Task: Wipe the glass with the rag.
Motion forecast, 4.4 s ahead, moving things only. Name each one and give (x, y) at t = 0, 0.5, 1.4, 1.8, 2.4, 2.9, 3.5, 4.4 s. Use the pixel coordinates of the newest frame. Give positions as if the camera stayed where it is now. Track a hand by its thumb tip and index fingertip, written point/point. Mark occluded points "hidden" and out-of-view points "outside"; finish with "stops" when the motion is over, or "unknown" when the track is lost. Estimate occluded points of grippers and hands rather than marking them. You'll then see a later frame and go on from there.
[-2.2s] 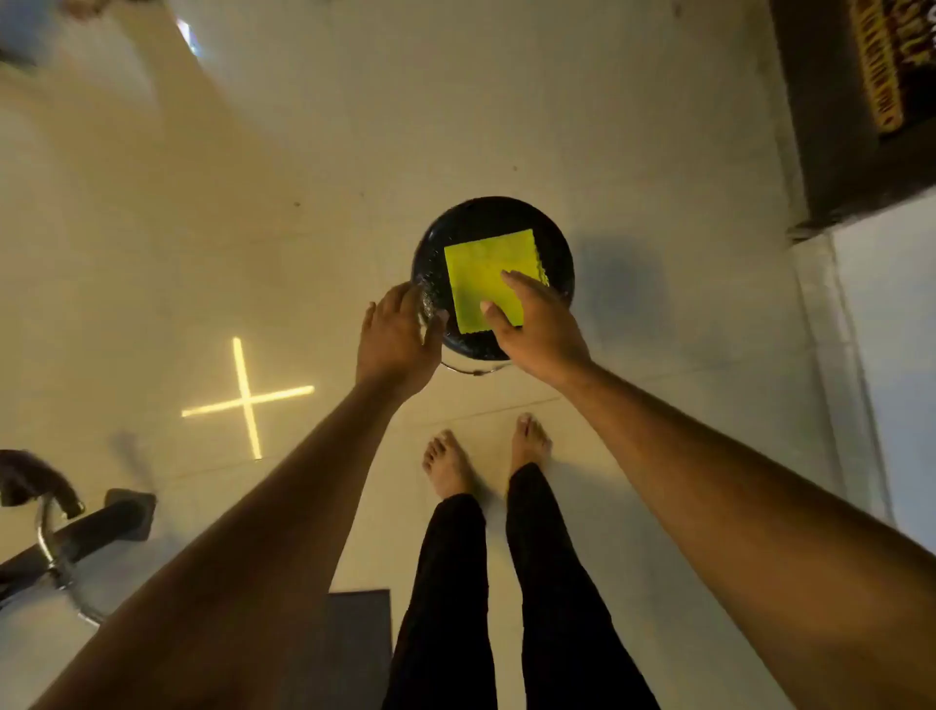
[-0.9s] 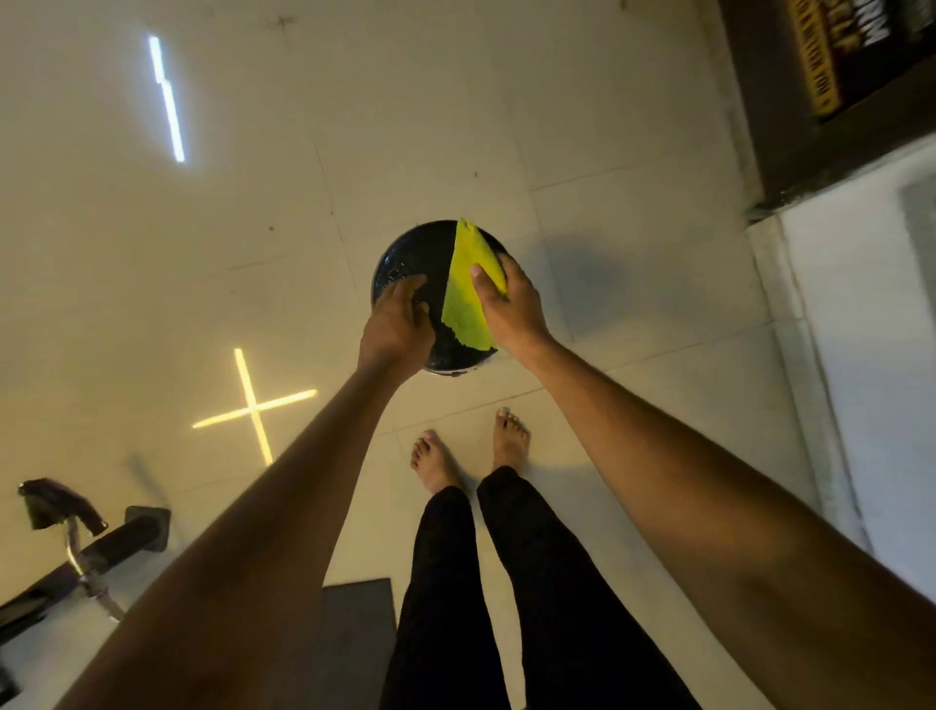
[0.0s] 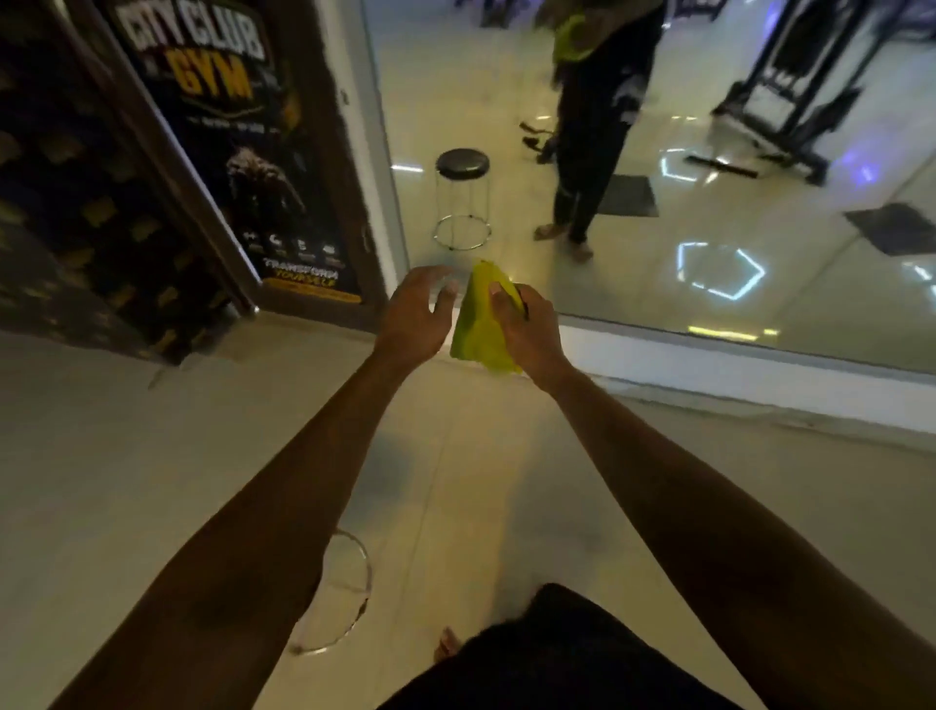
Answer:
yellow cleaning rag: (487, 316) outside outside outside outside outside outside outside
left hand: (452, 282)/(451, 275) outside outside outside outside outside outside outside
right hand: (497, 285)/(494, 299) outside outside outside outside outside outside outside

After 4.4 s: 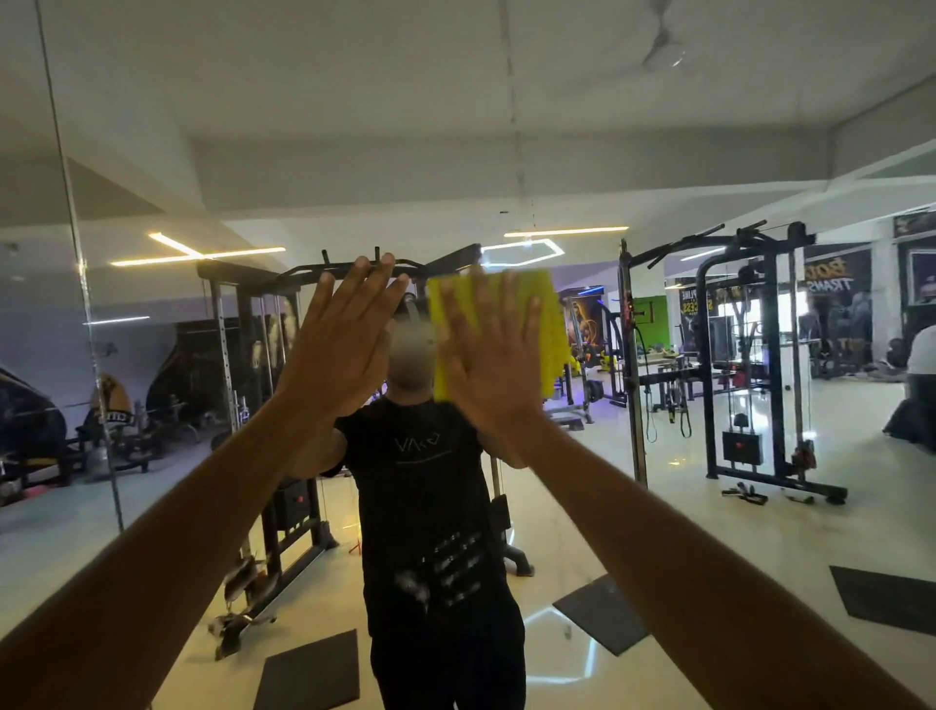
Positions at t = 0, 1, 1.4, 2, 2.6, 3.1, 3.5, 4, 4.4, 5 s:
yellow cleaning rag: (497, 335) (524, 361) (534, 329) (470, 338) (478, 266) (427, 375) (447, 421) (552, 339) (546, 306) (484, 367)
left hand: (390, 319)/(397, 270) (396, 332)/(400, 277) (416, 313)/(416, 257) (375, 298)/(374, 247) (348, 288)/(359, 240) (340, 301)/(347, 249) (370, 321)/(380, 269) (415, 332)/(424, 280) (415, 330)/(426, 275) (399, 312)/(407, 261)
right hand: (444, 329)/(456, 275) (483, 353)/(501, 300) (495, 320)/(505, 267) (422, 347)/(417, 294) (432, 253)/(436, 204) (379, 385)/(374, 330) (407, 433)/(407, 380) (521, 327)/(541, 280) (508, 298)/(522, 246) (448, 380)/(437, 329)

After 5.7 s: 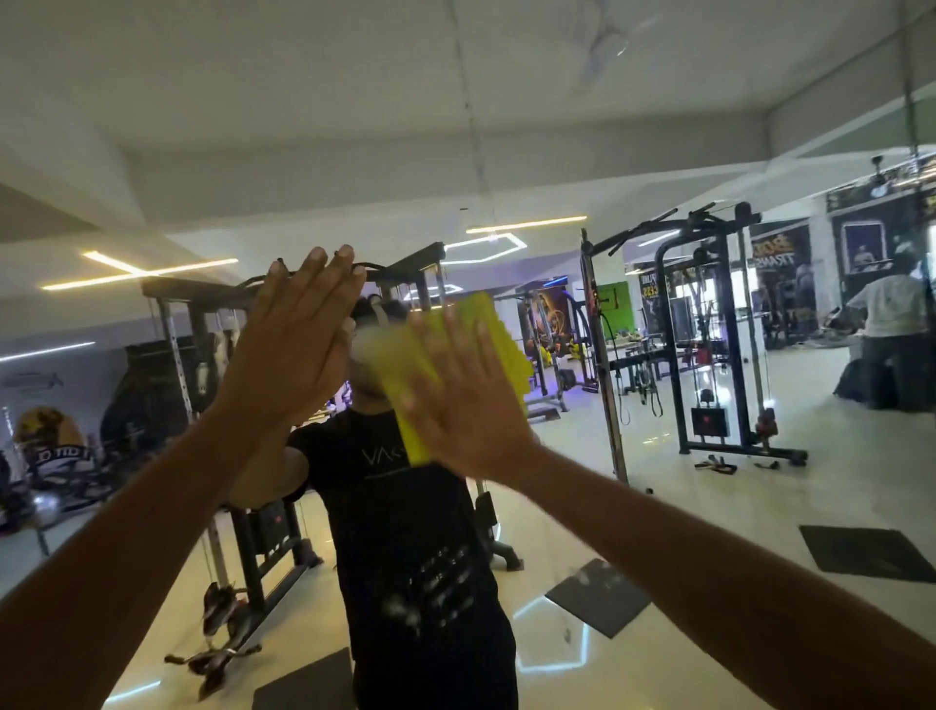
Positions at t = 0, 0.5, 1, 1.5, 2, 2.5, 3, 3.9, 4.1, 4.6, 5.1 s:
yellow cleaning rag: (446, 375) (462, 414) (449, 330) (411, 296) (346, 359) (342, 330) (299, 365) (258, 384) (252, 355) (228, 435) (223, 435)
left hand: (347, 317)/(352, 263) (347, 335)/(355, 278) (312, 338)/(316, 278) (241, 334)/(242, 274) (206, 328)/(213, 268) (180, 343)/(188, 282) (162, 351)/(159, 285) (111, 365)/(125, 300) (108, 364)/(123, 299) (99, 369)/(118, 305) (70, 421)/(86, 352)
right hand: (406, 389)/(396, 330) (427, 432)/(418, 371) (404, 326)/(408, 262) (352, 284)/(362, 222) (290, 365)/(274, 308) (285, 335)/(289, 263) (231, 375)/(230, 310) (215, 390)/(196, 327) (192, 351)/(199, 285) (183, 452)/(160, 389) (177, 442)/(170, 379)

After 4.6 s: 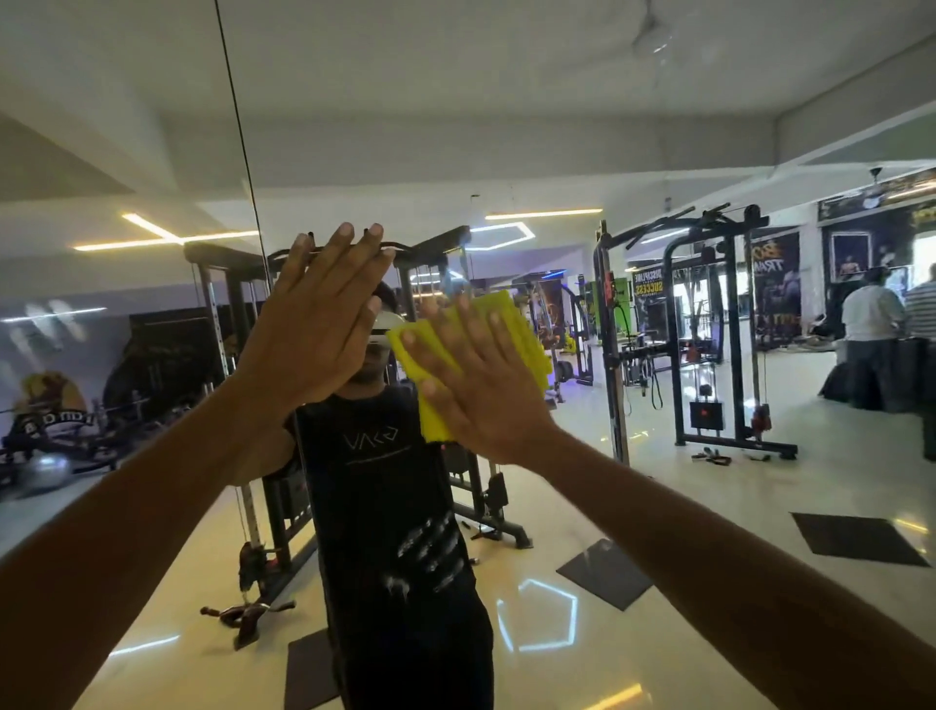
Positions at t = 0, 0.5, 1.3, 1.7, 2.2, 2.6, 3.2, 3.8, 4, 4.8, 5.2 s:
yellow cleaning rag: (471, 365) (466, 365) (523, 297) (542, 277) (485, 323) (474, 314) (556, 302) (544, 387) (564, 328) (462, 300) (413, 347)
left hand: (377, 297)/(383, 243) (352, 342)/(355, 284) (373, 329)/(376, 263) (408, 297)/(407, 235) (395, 295)/(395, 238) (365, 296)/(369, 241) (425, 327)/(429, 269) (437, 336)/(434, 273) (438, 337)/(438, 279) (330, 317)/(325, 255) (307, 317)/(305, 259)
right hand: (431, 378)/(413, 321) (427, 369)/(420, 313) (494, 282)/(514, 230) (509, 260)/(521, 206) (435, 328)/(431, 267) (427, 325)/(416, 266) (522, 295)/(529, 242) (507, 405)/(497, 350) (523, 326)/(531, 272) (407, 307)/(400, 246) (360, 373)/(340, 314)

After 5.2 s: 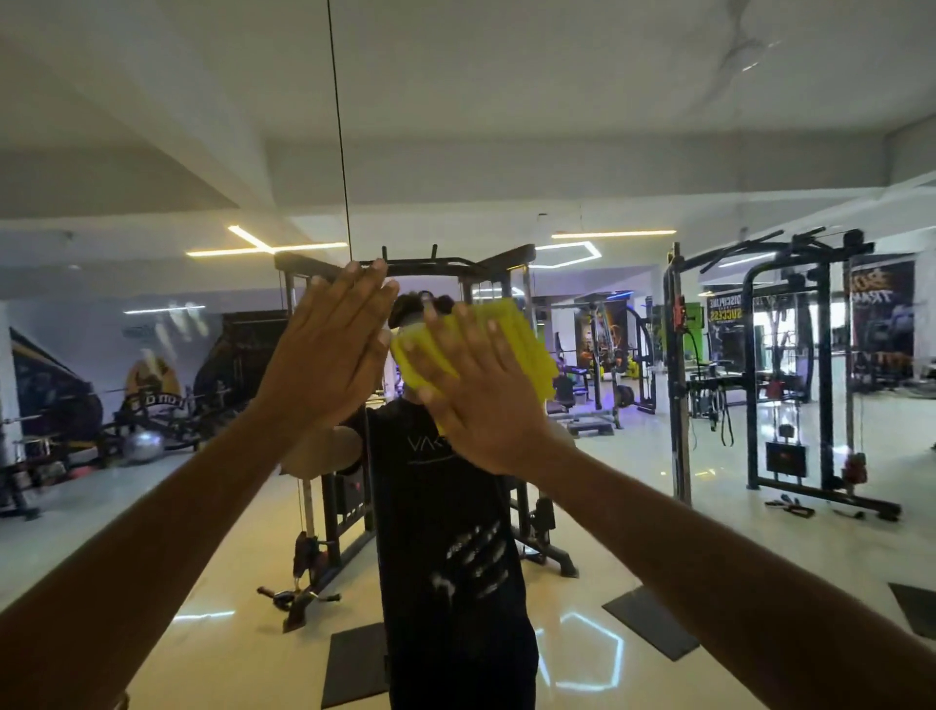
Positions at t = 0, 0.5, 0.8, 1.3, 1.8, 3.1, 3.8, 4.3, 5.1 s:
yellow cleaning rag: (475, 362) (461, 354) (426, 429) (410, 331) (366, 335) (231, 329) (198, 340) (180, 373) (212, 442)
left hand: (384, 329)/(387, 277) (346, 339)/(354, 288) (336, 364)/(344, 310) (292, 345)/(299, 293) (257, 329)/(261, 272) (90, 324)/(117, 274) (60, 326)/(101, 276) (52, 341)/(83, 287) (85, 387)/(108, 323)
right hand: (426, 382)/(413, 327) (426, 355)/(417, 301) (396, 436)/(382, 384) (367, 327)/(372, 272) (308, 342)/(304, 281) (186, 319)/(186, 263) (153, 330)/(166, 272) (133, 368)/(145, 307) (175, 443)/(182, 381)

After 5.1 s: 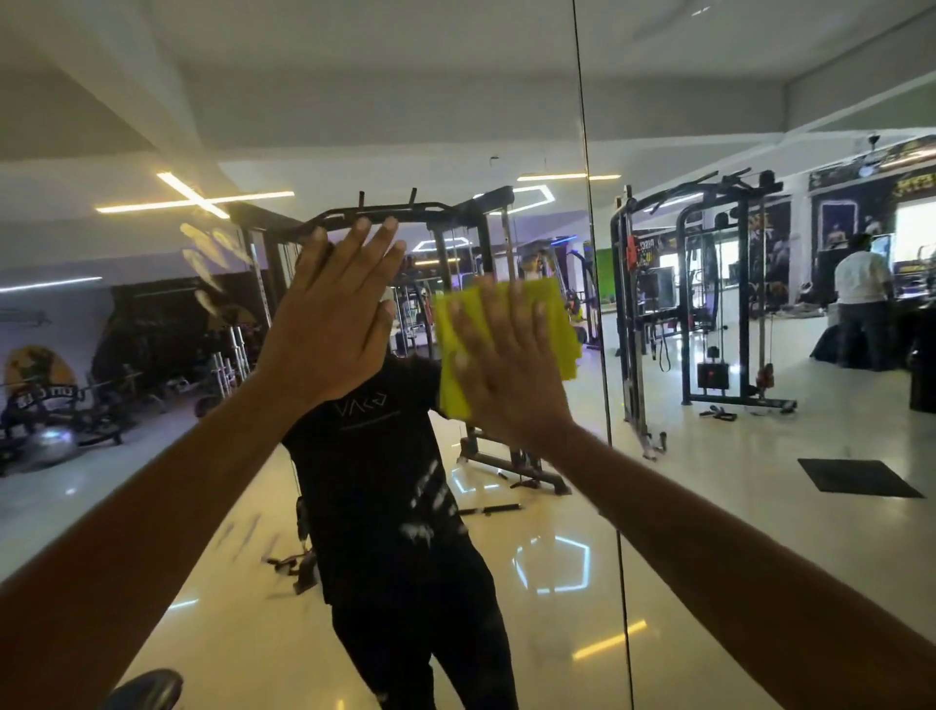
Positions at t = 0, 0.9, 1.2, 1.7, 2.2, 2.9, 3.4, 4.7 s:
yellow cleaning rag: (503, 344) (553, 349) (554, 331) (542, 264) (520, 191) (482, 163) (444, 266) (514, 289)
left hand: (395, 297)/(399, 234) (474, 317)/(474, 257) (476, 319)/(472, 258) (429, 270)/(426, 206) (398, 236)/(400, 176) (371, 224)/(365, 162) (336, 231)/(340, 176) (392, 322)/(395, 264)
right hand: (459, 351)/(463, 290) (518, 364)/(508, 311) (515, 344)/(510, 290) (504, 270)/(493, 215) (469, 186)/(468, 127) (432, 151)/(435, 83) (405, 275)/(380, 215) (482, 287)/(490, 231)

